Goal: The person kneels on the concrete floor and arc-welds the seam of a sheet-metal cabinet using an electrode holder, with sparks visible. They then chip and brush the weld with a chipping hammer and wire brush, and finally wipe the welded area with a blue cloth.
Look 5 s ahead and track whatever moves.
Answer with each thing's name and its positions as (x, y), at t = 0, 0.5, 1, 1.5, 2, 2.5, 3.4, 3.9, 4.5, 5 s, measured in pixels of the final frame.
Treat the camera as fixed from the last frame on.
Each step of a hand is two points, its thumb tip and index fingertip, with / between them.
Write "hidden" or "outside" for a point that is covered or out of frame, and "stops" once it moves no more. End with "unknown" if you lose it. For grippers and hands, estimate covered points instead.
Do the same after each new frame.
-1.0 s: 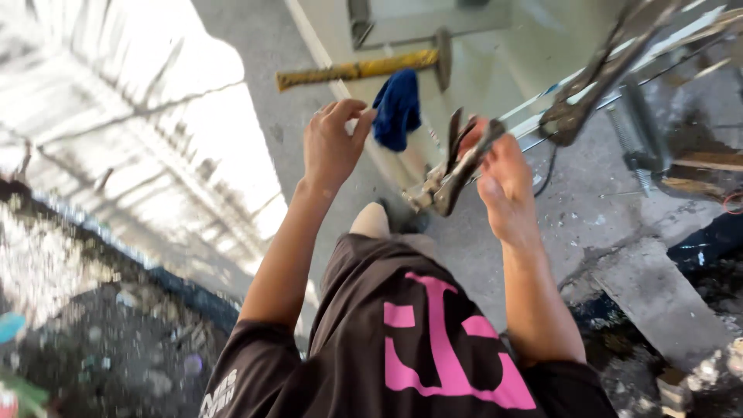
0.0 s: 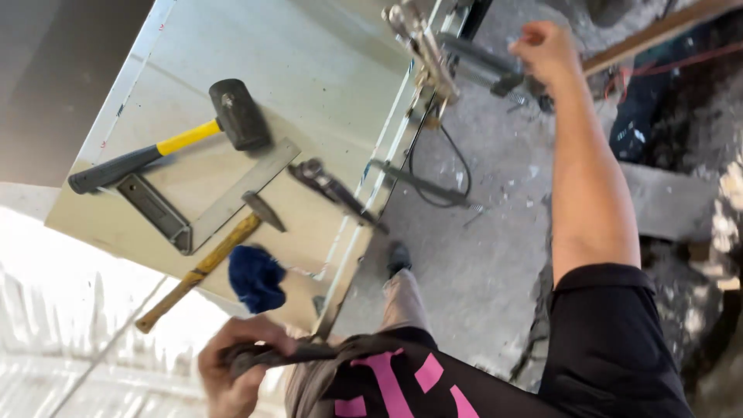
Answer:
black electrode holder with cable: hidden outside (467, 209) outside outside outside outside outside outside outside
left hand: (265, 371)/(272, 341) (265, 328)/(259, 325) (210, 339)/(220, 332) (258, 417)/(258, 413) outside outside outside outside outside outside
right hand: (515, 48)/(525, 30) (472, 5)/outside unknown

